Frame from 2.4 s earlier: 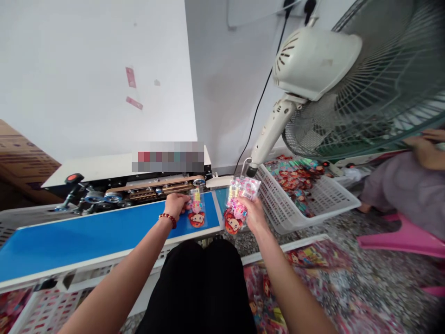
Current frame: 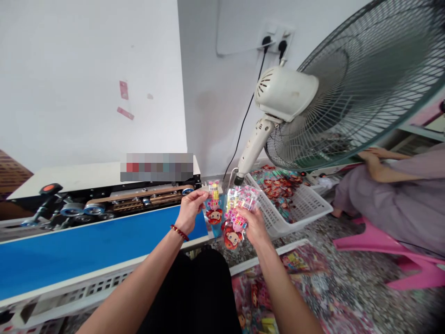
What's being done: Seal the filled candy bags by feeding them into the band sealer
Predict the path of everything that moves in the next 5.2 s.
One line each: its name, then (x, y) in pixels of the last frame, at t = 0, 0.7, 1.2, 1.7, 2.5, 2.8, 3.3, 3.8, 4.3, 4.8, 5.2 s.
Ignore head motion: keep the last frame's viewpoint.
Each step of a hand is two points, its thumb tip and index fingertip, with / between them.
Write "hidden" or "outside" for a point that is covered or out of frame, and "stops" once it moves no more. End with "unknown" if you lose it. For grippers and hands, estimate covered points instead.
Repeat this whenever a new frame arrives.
stack of candy bags: (237, 214) (231, 209) (233, 212) (227, 213) (221, 212) (227, 214) (231, 211) (220, 206) (216, 210) (227, 208) (234, 207)
candy bag with cartoon girl: (213, 206) (215, 219) (211, 213) (188, 213) (91, 233) (91, 233) hidden hidden hidden hidden hidden
candy bag with cartoon girl: hidden hidden hidden hidden hidden (214, 216) (210, 215) (188, 215) (129, 229) stops
candy bag with cartoon girl: hidden hidden hidden hidden hidden hidden hidden hidden hidden (202, 196) (215, 201)
left hand: (211, 195)/(208, 197) (222, 196)/(219, 197) (207, 201)/(205, 203) (177, 205)/(177, 207) (215, 209)/(213, 207) (215, 204)/(209, 206) (210, 201)/(206, 204) (181, 205)/(178, 206) (206, 200)/(201, 200) (198, 197)/(200, 199) (209, 192)/(207, 196)
right hand: (236, 208)/(238, 204) (230, 202)/(230, 198) (230, 206)/(231, 203) (224, 207)/(225, 205) (218, 206)/(219, 201) (219, 208)/(219, 201) (226, 206)/(228, 201) (215, 200)/(217, 197) (212, 200)/(213, 197) (222, 200)/(223, 196) (231, 197)/(234, 195)

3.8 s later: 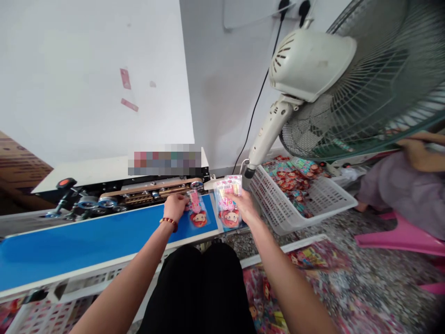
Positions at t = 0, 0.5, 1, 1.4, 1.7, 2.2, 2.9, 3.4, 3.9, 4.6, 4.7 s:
stack of candy bags: (229, 200) (226, 204) (237, 202) (245, 201) (244, 204) (236, 204) (241, 208) (235, 203) (239, 196) (240, 192) (244, 195)
candy bag with cartoon girl: (197, 209) (140, 222) (140, 222) (140, 222) hidden hidden hidden hidden hidden hidden hidden
candy bag with cartoon girl: hidden hidden (210, 190) (225, 195) (218, 203) (189, 212) (200, 207) (207, 200) (199, 200) (208, 200) (207, 201)
left hand: (189, 199)/(187, 199) (214, 193)/(210, 194) (206, 191)/(209, 193) (217, 185)/(216, 190) (208, 195)/(210, 197) (184, 201)/(186, 203) (195, 200)/(194, 203) (204, 192)/(205, 198) (192, 188)/(194, 190) (203, 188)/(204, 193) (204, 189)/(204, 194)
right hand: (224, 194)/(227, 190) (221, 194)/(222, 191) (231, 193)/(233, 190) (242, 191)/(245, 188) (241, 195)/(243, 191) (232, 195)/(234, 192) (237, 200)/(235, 197) (225, 196)/(229, 187) (229, 186)/(234, 175) (228, 191)/(233, 181) (233, 188)/(238, 180)

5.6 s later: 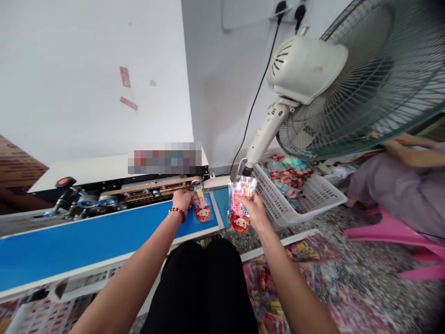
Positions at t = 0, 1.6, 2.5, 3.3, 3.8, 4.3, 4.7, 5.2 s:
stack of candy bags: (241, 204) (225, 204) (223, 204) (225, 204) hidden hidden hidden hidden
candy bag with cartoon girl: hidden hidden (178, 209) (84, 233) (84, 233) hidden hidden hidden
candy bag with cartoon girl: hidden hidden hidden hidden (198, 205) (142, 219) stops
candy bag with cartoon girl: hidden hidden hidden hidden (227, 205) (224, 204) (218, 187) (210, 202)
right hand: (236, 196)/(238, 193) (220, 196)/(221, 192) (222, 195)/(221, 194) (224, 196)/(225, 197) (227, 196)/(226, 195) (225, 195)/(229, 188) (230, 184)/(232, 191) (229, 178)/(232, 185)

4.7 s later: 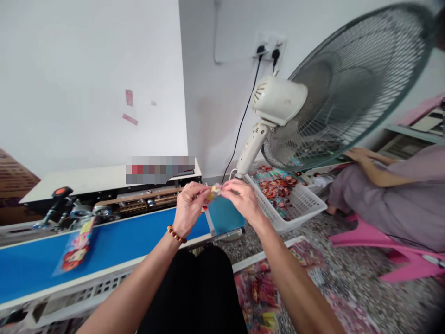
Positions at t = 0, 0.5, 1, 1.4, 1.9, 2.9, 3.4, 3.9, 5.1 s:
candy bag with cartoon girl: (210, 196) (203, 209) (200, 214) (199, 211) (205, 218) (189, 220) (201, 214) (194, 213) (8, 285)
left hand: (211, 193)/(213, 195) (204, 191)/(205, 192) (209, 199)/(208, 203) (207, 197)/(203, 199) (208, 203)/(201, 208) (178, 210)/(178, 214) (195, 206)/(196, 209) (181, 208)/(182, 213) outside
right hand: (220, 194)/(222, 199) (219, 188)/(221, 194) (209, 190)/(212, 192) (206, 195)/(209, 195) (203, 203)/(207, 204) (195, 207)/(197, 203) (205, 200)/(207, 197) (200, 209)/(199, 205) (153, 252)/(154, 253)

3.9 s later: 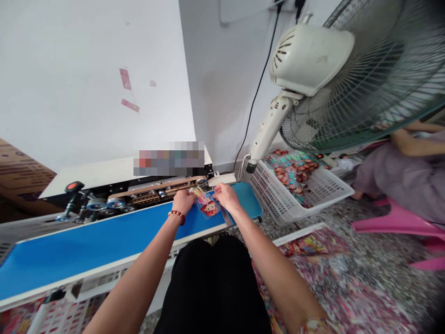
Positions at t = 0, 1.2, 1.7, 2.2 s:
candy bag with cartoon girl: (207, 202) (44, 270) outside outside
left hand: (193, 198)/(194, 202) (23, 275)/(27, 279) outside outside
right hand: (212, 198)/(211, 193) (168, 243)/(169, 243) unknown

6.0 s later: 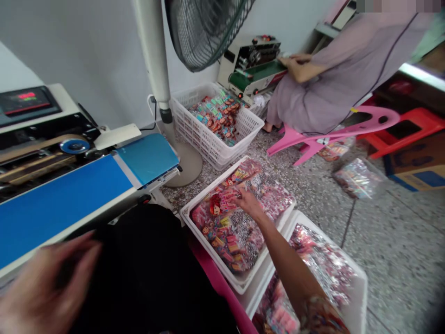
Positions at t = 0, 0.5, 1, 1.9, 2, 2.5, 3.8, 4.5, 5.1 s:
stack of pink candy bags: (224, 200) (157, 177) (127, 162) (141, 152) (146, 155) (145, 152) (135, 153) (134, 152) (141, 152)
candy bag with cartoon girl: hidden hidden hidden hidden (109, 150) (122, 158) (30, 200) (30, 200) hidden
candy bag with cartoon girl: hidden hidden hidden hidden hidden hidden hidden (104, 163) (109, 169)
right hand: (232, 200)/(233, 195) (158, 167)/(156, 146) (122, 174)/(122, 152) (132, 152)/(139, 142) (135, 153)/(140, 142) (134, 148)/(140, 141) (123, 151)/(127, 140) (127, 147)/(132, 138) (128, 144)/(135, 136)

